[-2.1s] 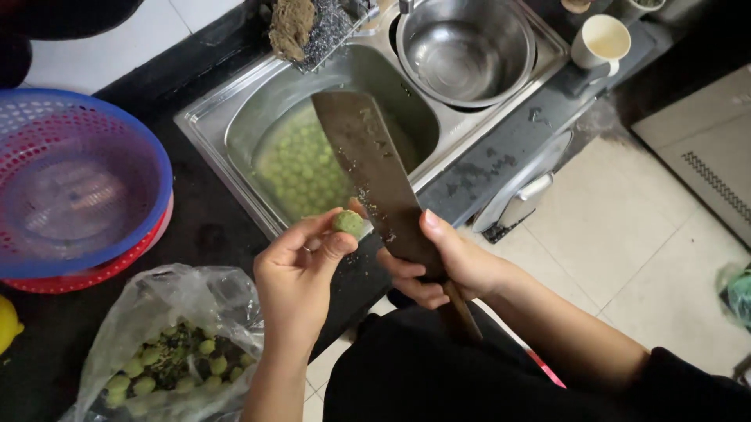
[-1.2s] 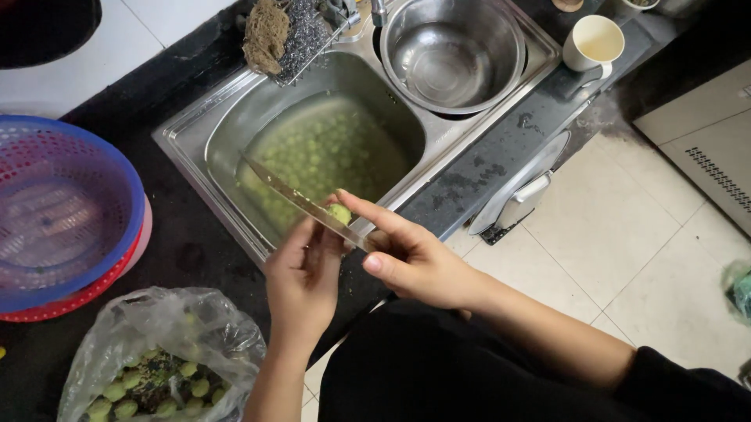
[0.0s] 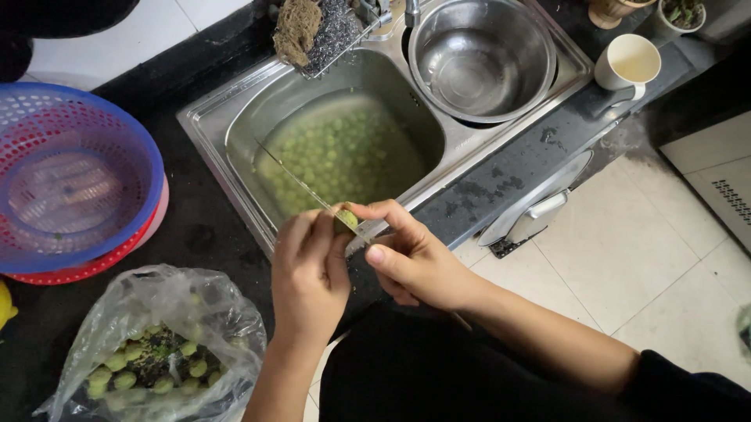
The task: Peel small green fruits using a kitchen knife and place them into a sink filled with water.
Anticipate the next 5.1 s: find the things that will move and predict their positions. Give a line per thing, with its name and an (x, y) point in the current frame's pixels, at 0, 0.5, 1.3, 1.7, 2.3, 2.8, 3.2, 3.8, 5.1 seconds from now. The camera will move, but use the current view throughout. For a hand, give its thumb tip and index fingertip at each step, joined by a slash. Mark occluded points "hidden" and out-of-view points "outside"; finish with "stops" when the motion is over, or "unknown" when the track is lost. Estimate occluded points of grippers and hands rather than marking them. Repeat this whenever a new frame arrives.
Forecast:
large kitchen knife: (352, 230) (357, 217) (336, 235) (340, 232) (348, 226) (381, 241) (360, 205) (344, 223) (353, 224)
small green fruit: (346, 219) (328, 211) (324, 221) (337, 222) (336, 217) (330, 200) hidden hidden hidden
left hand: (350, 231)/(344, 213) (335, 218)/(328, 198) (331, 230)/(329, 213) (336, 227)/(345, 223) (344, 226)/(338, 221) (322, 198)/(338, 214) (199, 255)/(194, 248) (128, 360)/(107, 363) (251, 294)/(262, 250)
right hand: (374, 251)/(355, 213) (377, 219)/(341, 207) (360, 258)/(334, 205) (360, 253)/(342, 210) (362, 235)/(341, 210) (379, 237)/(371, 188) (363, 204)/(348, 195) (346, 227)/(330, 219) (359, 237)/(336, 221)

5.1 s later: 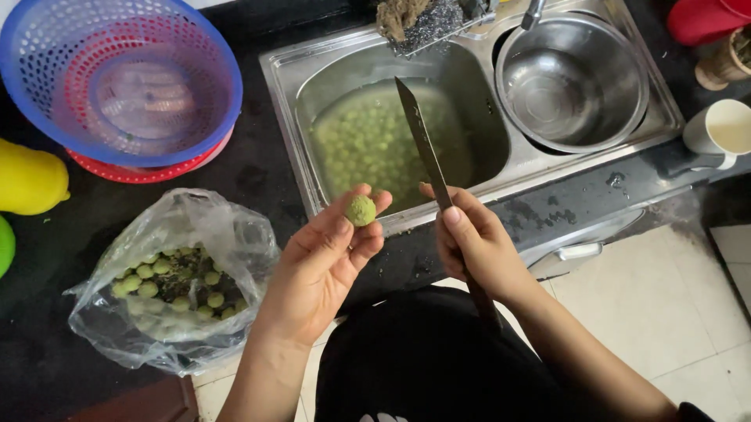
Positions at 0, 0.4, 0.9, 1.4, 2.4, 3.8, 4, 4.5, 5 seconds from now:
large kitchen knife: (444, 197) (444, 200) (442, 201) (439, 204) (389, 239) (421, 207) (413, 211) (410, 218) (419, 203)
small green fruit: (360, 211) (370, 208) (364, 217) (351, 227) (379, 215) (365, 188) (383, 192) (397, 202) (405, 198)
left hand: (347, 229)/(365, 191) (359, 233)/(369, 183) (363, 230)/(368, 195) (351, 228)/(364, 214) (377, 232)/(379, 207) (365, 203)/(366, 179) (380, 199)/(393, 195) (387, 225)/(397, 197) (418, 211)/(416, 209)
right hand: (450, 210)/(424, 189) (449, 211)/(425, 191) (446, 214)/(422, 194) (449, 213)/(423, 200) (402, 275)/(390, 199) (444, 218)/(403, 183) (434, 224)/(402, 179) (427, 240)/(406, 193) (434, 214)/(416, 194)

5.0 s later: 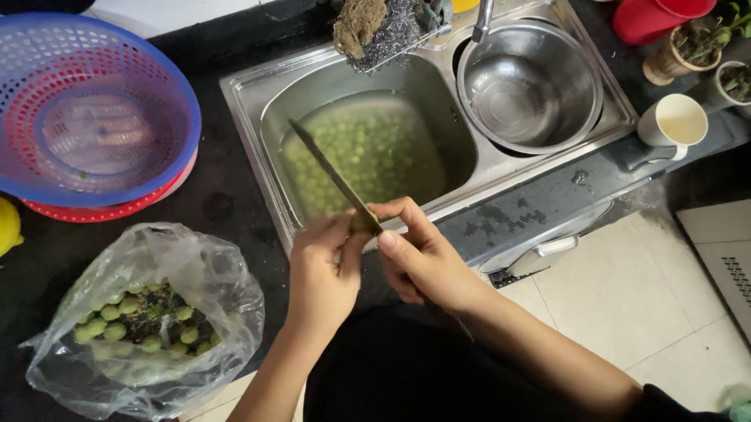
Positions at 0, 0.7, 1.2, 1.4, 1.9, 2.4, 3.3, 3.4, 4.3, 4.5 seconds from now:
large kitchen knife: (374, 225) (410, 209) (386, 225) (386, 224) (342, 247) (317, 271) (333, 245) (331, 241) (339, 258) (335, 265)
small green fruit: hidden hidden hidden hidden (221, 259) (303, 247) (321, 242) stops
left hand: (374, 233)/(372, 230) (151, 244)/(147, 234) (137, 335)/(110, 347) (123, 330)/(103, 337) (193, 270)/(226, 262) (295, 265)/(304, 238) (331, 254)/(315, 232) (330, 249)/(314, 229) (319, 247)/(329, 233) (322, 249)/(332, 237)
right hand: (389, 234)/(372, 216) (415, 186)/(381, 195) (385, 206)/(359, 214) (384, 207)/(359, 214) (354, 246)/(321, 248) (335, 304)/(312, 231) (350, 254)/(324, 234) (351, 245)/(322, 227) (362, 276)/(333, 222) (356, 288)/(333, 224)

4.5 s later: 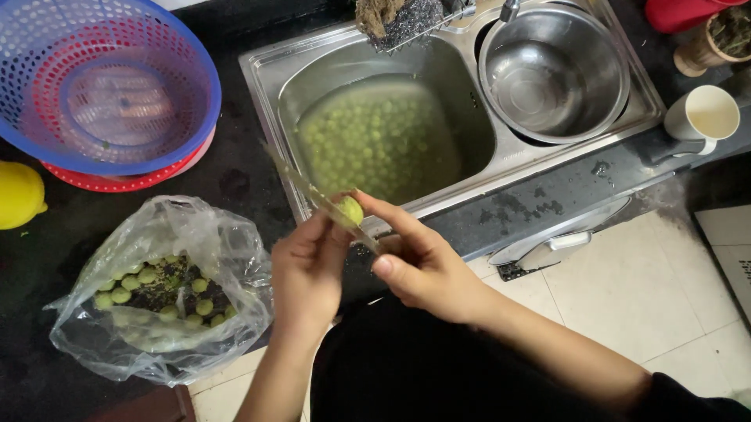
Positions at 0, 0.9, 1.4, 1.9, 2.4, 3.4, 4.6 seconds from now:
large kitchen knife: (361, 237) (371, 220) (384, 203) (416, 198) (395, 211) (407, 207) (362, 246)
small green fruit: (349, 211) (363, 213) (350, 183) hidden hidden hidden hidden
small green fruit: hidden hidden hidden hidden hidden (306, 231) (352, 219)
left hand: (350, 220)/(360, 209) (379, 229)/(357, 210) (359, 193)/(344, 172) (158, 257)/(152, 241) (135, 314)/(125, 305) (300, 257)/(300, 211) (345, 238)/(352, 214)
right hand: (382, 261)/(360, 197) (397, 247)/(372, 206) (401, 199)/(383, 186) (418, 184)/(391, 180) (393, 201)/(370, 200) (412, 204)/(385, 201) (375, 277)/(360, 209)

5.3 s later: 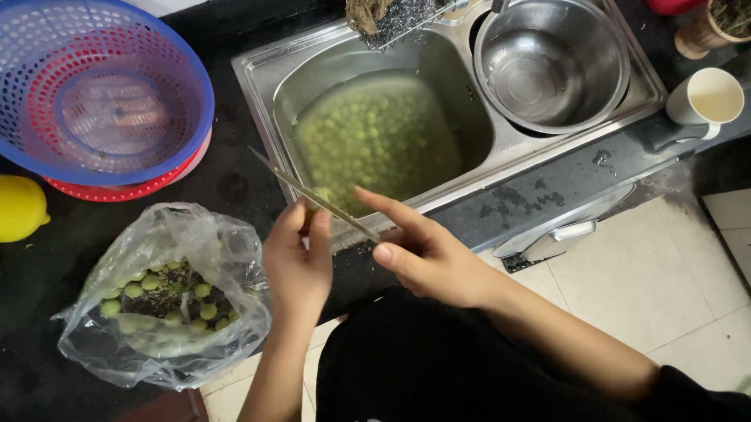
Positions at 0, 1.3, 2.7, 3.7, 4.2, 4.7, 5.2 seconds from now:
large kitchen knife: (364, 231) (353, 238) (392, 206) (386, 202) (409, 199) stops
small green fruit: (319, 198) (361, 222) hidden hidden hidden hidden hidden
small green fruit: hidden hidden hidden (288, 224) (344, 223) (347, 255) (337, 216)
left hand: (324, 211)/(323, 202) (352, 245)/(352, 220) (129, 320)/(115, 317) (275, 250)/(287, 211) (319, 234)/(359, 197) (330, 266)/(365, 216) (322, 229)/(339, 199)
right hand: (383, 251)/(360, 201) (373, 272)/(357, 209) (390, 202)/(370, 195) (392, 210)/(366, 197) (417, 208)/(393, 199) (416, 210)/(389, 198) (418, 213)/(395, 189)

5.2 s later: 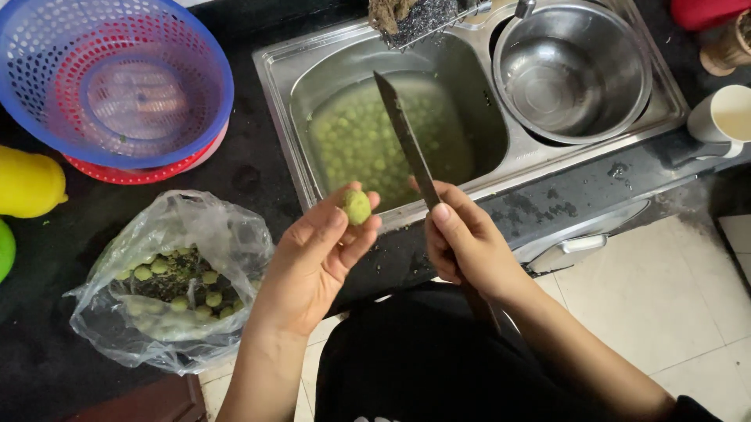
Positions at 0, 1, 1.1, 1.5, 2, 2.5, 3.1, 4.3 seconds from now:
large kitchen knife: (432, 198) (373, 238) (372, 237) (368, 230) (398, 215) (370, 235) (377, 224) (415, 203)
small green fruit: (356, 206) (360, 219) (364, 222) (361, 217) (352, 199) (361, 212) (382, 213) hidden
left hand: (340, 218)/(358, 190) (351, 240)/(354, 205) (351, 248)/(366, 218) (356, 237)/(356, 208) (348, 217)/(344, 188) (357, 222)/(361, 204) (378, 231)/(373, 205) (153, 289)/(149, 273)
right hand: (437, 208)/(414, 183) (390, 262)/(374, 212) (389, 263)/(373, 216) (385, 251)/(368, 209) (418, 227)/(384, 187) (393, 260)/(371, 198) (389, 252)/(384, 210) (413, 198)/(391, 190)

